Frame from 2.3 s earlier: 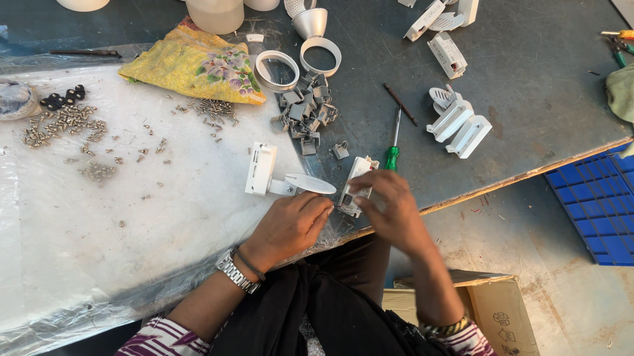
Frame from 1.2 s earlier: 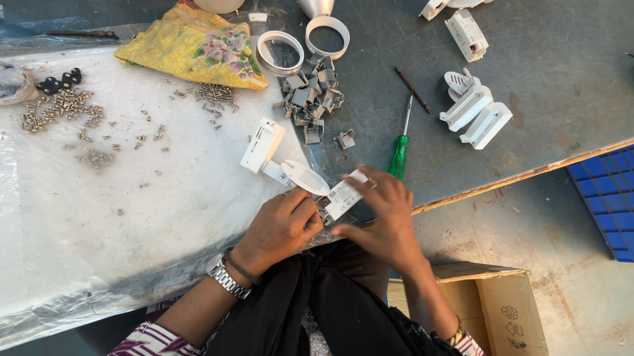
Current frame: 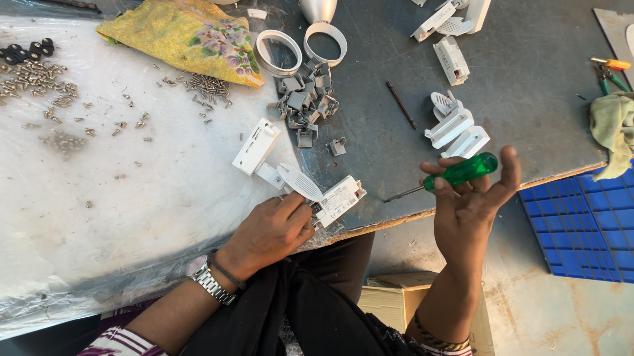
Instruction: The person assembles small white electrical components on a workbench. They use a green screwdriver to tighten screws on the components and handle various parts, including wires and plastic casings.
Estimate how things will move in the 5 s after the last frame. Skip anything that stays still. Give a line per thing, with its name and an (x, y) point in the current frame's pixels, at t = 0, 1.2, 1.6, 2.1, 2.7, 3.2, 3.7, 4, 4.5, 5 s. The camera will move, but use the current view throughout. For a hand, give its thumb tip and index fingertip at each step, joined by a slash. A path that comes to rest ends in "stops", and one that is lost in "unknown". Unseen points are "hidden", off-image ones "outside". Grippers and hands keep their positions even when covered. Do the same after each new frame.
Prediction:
green-handled screwdriver: (441, 180) (410, 208) (382, 200) (382, 201) (367, 198) (369, 198) (373, 193) (375, 190) (390, 190) (352, 210)
right hand: (440, 179)/(494, 155) (404, 207)/(480, 202) (377, 200)/(439, 179) (377, 203)/(437, 186) (358, 205)/(399, 185) (357, 204)/(406, 183) (353, 202)/(405, 177) (353, 202)/(406, 173) (382, 191)/(455, 166) (338, 226)/(341, 185)

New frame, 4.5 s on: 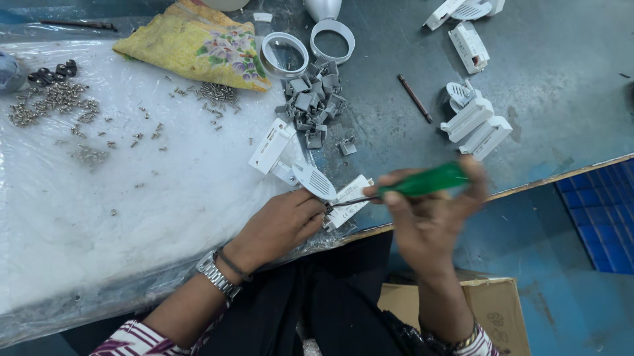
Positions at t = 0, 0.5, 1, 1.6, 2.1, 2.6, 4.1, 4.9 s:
green-handled screwdriver: (399, 189) (365, 210) (372, 216) (374, 222) (376, 224) (375, 225) (411, 216) (408, 221)
white rectangular LED driver box: (349, 201) (347, 207) (351, 218) (352, 220) (357, 224) (354, 225) (355, 215) (355, 215)
white track adapter with round vented plate: (286, 165) (288, 167) (290, 169) (295, 170) (299, 172) (297, 170) (302, 166) (302, 167)
left hand: (322, 221)/(322, 212) (323, 223)/(323, 213) (324, 227)/(328, 216) (326, 234)/(319, 223) (329, 235)/(324, 226) (315, 227)/(324, 218) (330, 221)/(328, 213) (328, 223)/(326, 217)
right hand: (394, 190)/(469, 161) (353, 225)/(355, 184) (357, 236)/(359, 200) (357, 237)/(361, 202) (362, 241)/(363, 205) (362, 243)/(365, 201) (408, 215)/(477, 210) (403, 215)/(472, 217)

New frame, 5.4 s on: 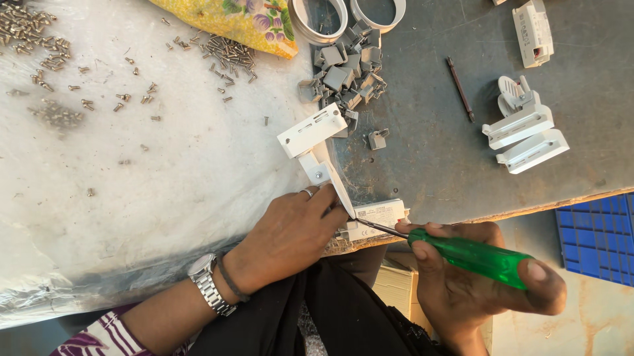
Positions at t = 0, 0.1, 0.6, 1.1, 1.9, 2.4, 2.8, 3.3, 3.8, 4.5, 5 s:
green-handled screwdriver: (438, 246) (438, 247) (442, 239) (483, 190) (461, 135) stops
white rectangular LED driver box: (376, 220) (376, 220) (376, 220) (376, 220) (379, 216) (386, 199) (388, 195) (381, 201) (387, 203) (396, 207) (389, 203)
white track adapter with round vented plate: (317, 156) (320, 155) (318, 151) (314, 153) (311, 147) (316, 131) (319, 129) (321, 132) (312, 138) (318, 138) (324, 135)
small gray plastic cap: (376, 140) (376, 140) (376, 140) (376, 140) (391, 136) (414, 189) (415, 176) (365, 192) (361, 197) (362, 195) hidden
left hand: (328, 226)/(340, 212) (329, 228)/(339, 215) (327, 225)/(338, 212) (330, 238)/(337, 212) (353, 232)/(351, 194) (362, 204)/(367, 154) (361, 198)/(354, 170) (361, 203)/(352, 175) (348, 203)/(348, 181) (354, 198)/(354, 185) (348, 198)/(360, 186)
right hand: (424, 229)/(504, 248) (423, 231)/(503, 251) (427, 228)/(525, 252) (489, 193)/(538, 224) (379, 141)/(392, 113) (398, 181)/(408, 167) (416, 180)/(415, 156) (383, 192)/(380, 179) (366, 187)/(358, 175) (367, 210)/(373, 194) (393, 194)/(397, 183)

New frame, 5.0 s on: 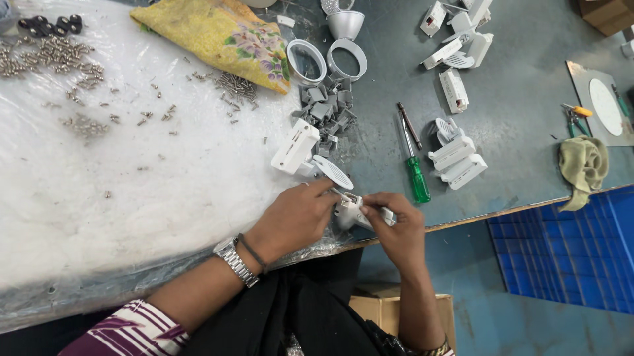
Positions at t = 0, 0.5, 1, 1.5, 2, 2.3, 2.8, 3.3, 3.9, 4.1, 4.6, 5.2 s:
white track adapter with round vented plate: (307, 159) (307, 157) (302, 153) (301, 144) (299, 139) (301, 142) (309, 145) (310, 145) (306, 153) stops
small gray plastic cap: hidden hidden hidden hidden hidden hidden hidden (379, 151) (372, 155) (370, 156) (372, 186) (358, 206)
left hand: (328, 211)/(337, 201) (328, 212)/(334, 207) (325, 206)/(330, 202) (319, 191)/(329, 187) (316, 182)/(331, 171) (313, 190)/(321, 175) (324, 207)/(316, 190) (324, 207)/(317, 190) (318, 215)/(324, 186) (316, 215)/(325, 187) (322, 221)/(326, 194) (330, 220)/(337, 185)
right hand: (364, 208)/(367, 199) (371, 256)/(374, 252) (307, 238)/(307, 224) (268, 232)/(272, 208) (265, 253)/(263, 235) (316, 293)/(310, 285) (358, 118)/(346, 102) (392, 149)/(392, 134) (368, 166)/(364, 154) (366, 166)/(369, 146) (370, 198)/(375, 178) (358, 217)/(365, 194)

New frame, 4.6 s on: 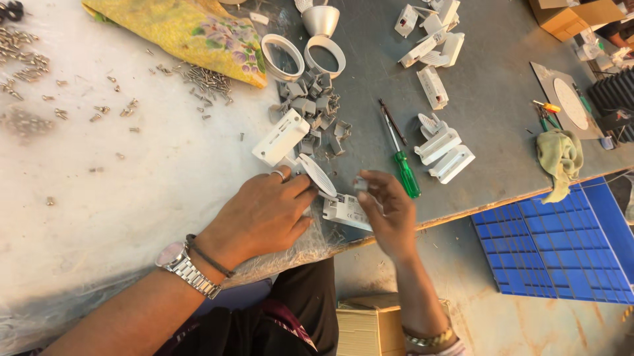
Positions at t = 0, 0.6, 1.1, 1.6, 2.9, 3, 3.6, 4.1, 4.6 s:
green-handled screwdriver: (399, 155) (399, 155) (399, 155) (399, 155) (398, 155) (391, 152) (508, 216) (381, 201) (393, 195)
white rectangular LED driver box: (350, 212) (353, 221) (351, 224) (351, 228) (366, 224) stops
white track adapter with round vented plate: (291, 152) (291, 155) (300, 155) (295, 161) (283, 167) (284, 166) stops
small gray plastic cap: (361, 184) (347, 206) (343, 203) hidden (333, 215) (330, 214) (335, 211) stops
left hand: (310, 223)/(313, 195) (318, 223)/(324, 185) (320, 217)/(325, 195) (321, 240)/(336, 207) (325, 240)/(332, 193) (327, 239)/(334, 185) (317, 220)/(326, 184) (297, 198)/(303, 188) (295, 200)/(302, 193)
right hand: (360, 197)/(363, 176) (349, 218)/(354, 193) (348, 214)/(350, 199) (346, 228)/(348, 213) (387, 167)/(396, 151) (381, 161)/(395, 141) (494, 196)/(446, 222) (403, 176)/(387, 205) (384, 184)/(363, 208)

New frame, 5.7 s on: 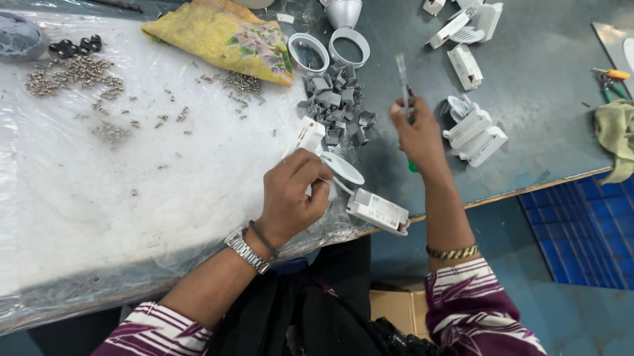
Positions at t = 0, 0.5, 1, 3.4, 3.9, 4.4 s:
green-handled screwdriver: (407, 114) (382, 119) (382, 119) hidden hidden hidden
white rectangular LED driver box: (378, 212) (378, 212) (402, 196) hidden hidden hidden
white track adapter with round vented plate: (321, 152) (321, 154) (351, 134) hidden hidden hidden
left hand: (318, 179)/(325, 177) (310, 178)/(320, 169) (320, 180)/(323, 159) (296, 230)/(285, 203) unknown
right hand: (399, 110)/(402, 110) (333, 193)/(345, 163) (392, 145)/(398, 149) unknown

